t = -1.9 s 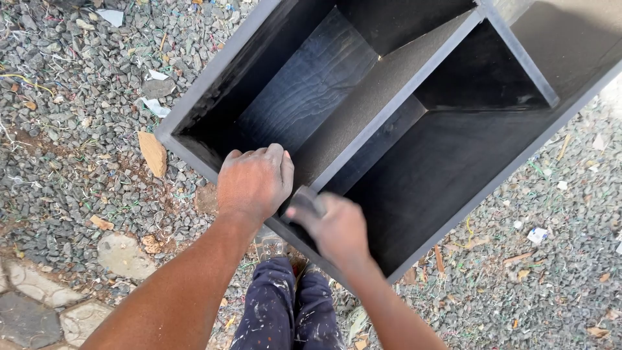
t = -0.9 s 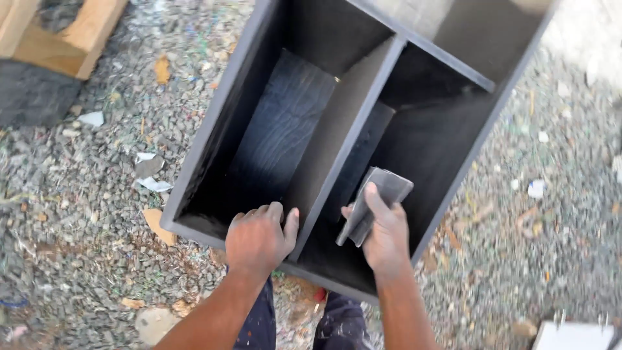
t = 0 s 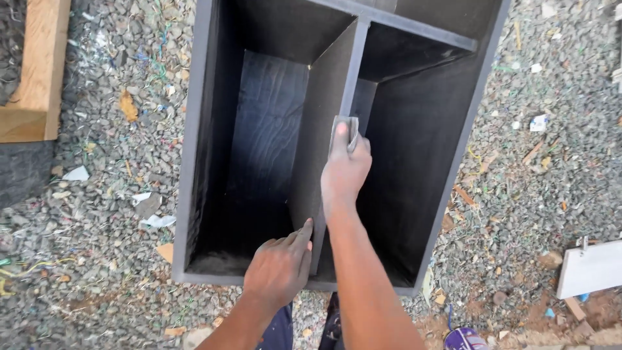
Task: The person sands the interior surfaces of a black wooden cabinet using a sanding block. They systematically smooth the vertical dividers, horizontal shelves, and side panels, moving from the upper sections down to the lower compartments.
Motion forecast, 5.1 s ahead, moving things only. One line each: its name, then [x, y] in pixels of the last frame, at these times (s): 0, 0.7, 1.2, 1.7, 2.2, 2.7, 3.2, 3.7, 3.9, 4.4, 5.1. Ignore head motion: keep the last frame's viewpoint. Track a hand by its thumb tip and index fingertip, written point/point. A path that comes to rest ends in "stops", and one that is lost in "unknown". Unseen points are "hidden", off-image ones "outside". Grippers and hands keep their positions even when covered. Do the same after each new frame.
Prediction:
folded gray sandpaper: [345, 136] [344, 142] [338, 180] [332, 209] [337, 166] [357, 226] [372, 243] [344, 250] [326, 244] [346, 161] [365, 101]
left hand: [308, 246]/[309, 220] [294, 240]/[298, 214] [290, 237]/[295, 212] [292, 238]/[295, 214] [294, 228]/[296, 213] [325, 243]/[296, 209] [326, 228]/[305, 207] [318, 248]/[302, 228] [302, 220]/[305, 216] [282, 197]/[303, 189] [301, 148]/[325, 156]
right hand: [345, 127]/[335, 122] [339, 130]/[342, 126] [332, 169]/[340, 162] [326, 199]/[329, 192] [325, 155]/[323, 174] [344, 226]/[350, 210] [359, 227]/[368, 232] [332, 262]/[338, 249] [307, 249]/[342, 254] [335, 146]/[342, 150] [360, 88]/[352, 114]

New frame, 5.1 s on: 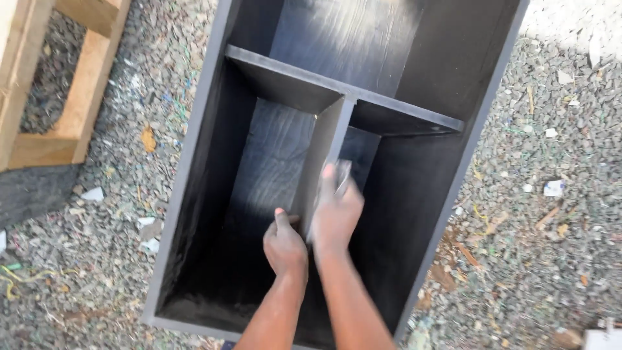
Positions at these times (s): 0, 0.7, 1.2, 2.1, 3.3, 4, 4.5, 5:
folded gray sandpaper: [336, 180] [329, 193] [352, 116] [331, 195] [344, 149] [359, 189] [332, 229] [338, 224]
left hand: [277, 212]/[302, 220] [278, 215]/[292, 231] [279, 213]/[294, 227] [280, 215]/[297, 233] [280, 213]/[294, 232] [278, 209]/[295, 227] [313, 213]/[298, 217] [322, 223]/[307, 208]
right hand: [331, 168]/[324, 189] [326, 182]/[315, 182] [348, 102]/[336, 109] [317, 184]/[320, 191] [330, 151]/[344, 160] [358, 166]/[349, 177] [312, 215]/[321, 207] [332, 202]/[328, 208]

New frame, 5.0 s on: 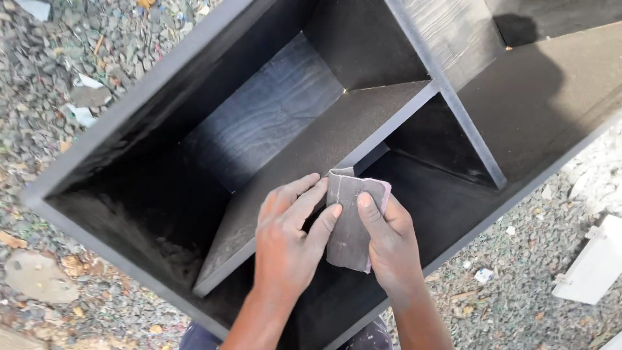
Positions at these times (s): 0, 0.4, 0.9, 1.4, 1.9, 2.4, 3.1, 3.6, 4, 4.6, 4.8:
folded gray sandpaper: [353, 220] [408, 186] [370, 177] [352, 190] [351, 188] [348, 190] [330, 204] [378, 157] [379, 162] [335, 210] [306, 238]
left hand: [337, 209]/[326, 183] [339, 177]/[337, 163] [333, 160]/[340, 157] [325, 151]/[338, 160] [319, 139]/[333, 153] [330, 143]/[348, 149] [349, 135]/[358, 131] [359, 136]/[361, 130] [363, 132]/[365, 130] [308, 127]/[309, 150] [307, 161]/[286, 195]
right hand: [363, 193]/[344, 195] [404, 155]/[401, 153] [354, 173]/[357, 180] [332, 182]/[355, 202] [338, 168]/[353, 193] [327, 181]/[360, 208] [354, 152]/[358, 173] [410, 105]/[405, 114] [409, 110]/[394, 109] [336, 165]/[335, 165] [291, 203]/[293, 200]

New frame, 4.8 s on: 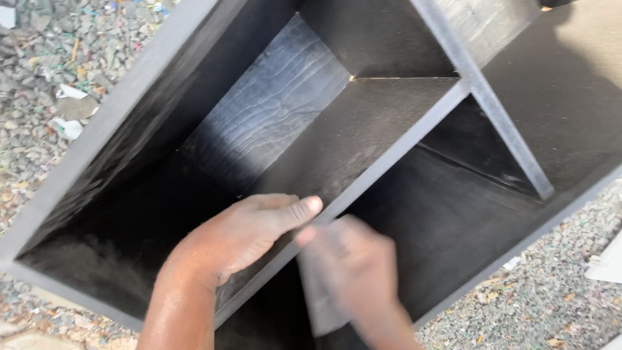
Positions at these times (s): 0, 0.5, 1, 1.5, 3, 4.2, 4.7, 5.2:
folded gray sandpaper: [323, 277] [271, 317] [285, 316] [343, 306] [235, 336] [236, 337] [288, 320] [369, 262]
left hand: [320, 197]/[296, 243] [273, 212]/[226, 246] [223, 223]/[220, 267] [290, 326]/[228, 308] outside/[192, 314] [186, 337]/[189, 318] outside [285, 340]/[249, 312]
right hand: [304, 238]/[306, 230] [251, 295]/[270, 310] [264, 285]/[265, 276] [332, 280]/[362, 312] [217, 336]/[244, 336] [216, 334]/[242, 341] [265, 291]/[284, 281] [334, 226]/[352, 231]

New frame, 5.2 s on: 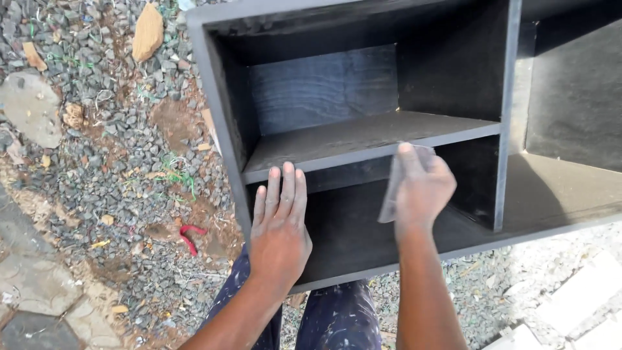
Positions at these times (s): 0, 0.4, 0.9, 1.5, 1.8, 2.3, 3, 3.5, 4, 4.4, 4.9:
folded gray sandpaper: [401, 182] [408, 179] [441, 174] [477, 170] [515, 140] [518, 109] [516, 135] [512, 137] [508, 140] [525, 161] [512, 219]
left hand: [293, 219]/[300, 173] [351, 187]/[367, 148] [430, 124]/[399, 141] [492, 112]/[441, 146] [525, 130]/[468, 135] [514, 116]/[459, 123] [519, 125]/[465, 121] [519, 120]/[457, 126] [515, 121]/[452, 126] [482, 182]/[481, 158] [471, 207]/[466, 212]
right hand: [399, 146]/[401, 159] [412, 139]/[410, 155] [465, 134]/[445, 144] [489, 131]/[484, 154] [514, 122]/[519, 127] [520, 85]/[516, 98] [536, 108]/[512, 125] [534, 107]/[508, 128] [534, 110]/[501, 125] [506, 157]/[510, 145] [507, 229]/[516, 222]

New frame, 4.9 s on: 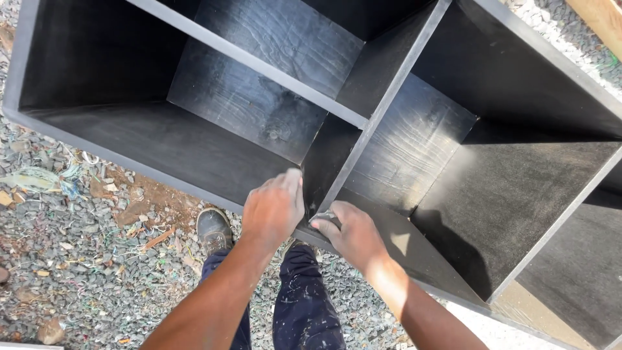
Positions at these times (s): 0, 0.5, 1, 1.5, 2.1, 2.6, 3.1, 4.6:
folded gray sandpaper: [326, 218] [328, 222] [346, 187] [343, 190] [343, 199] [343, 191] [322, 220] [324, 223]
right hand: [313, 222]/[329, 224] [312, 223]/[331, 226] [325, 195]/[348, 199] [325, 194]/[347, 205] [327, 204]/[344, 212] [331, 196]/[352, 208] [309, 228]/[328, 221] [309, 229]/[330, 235]

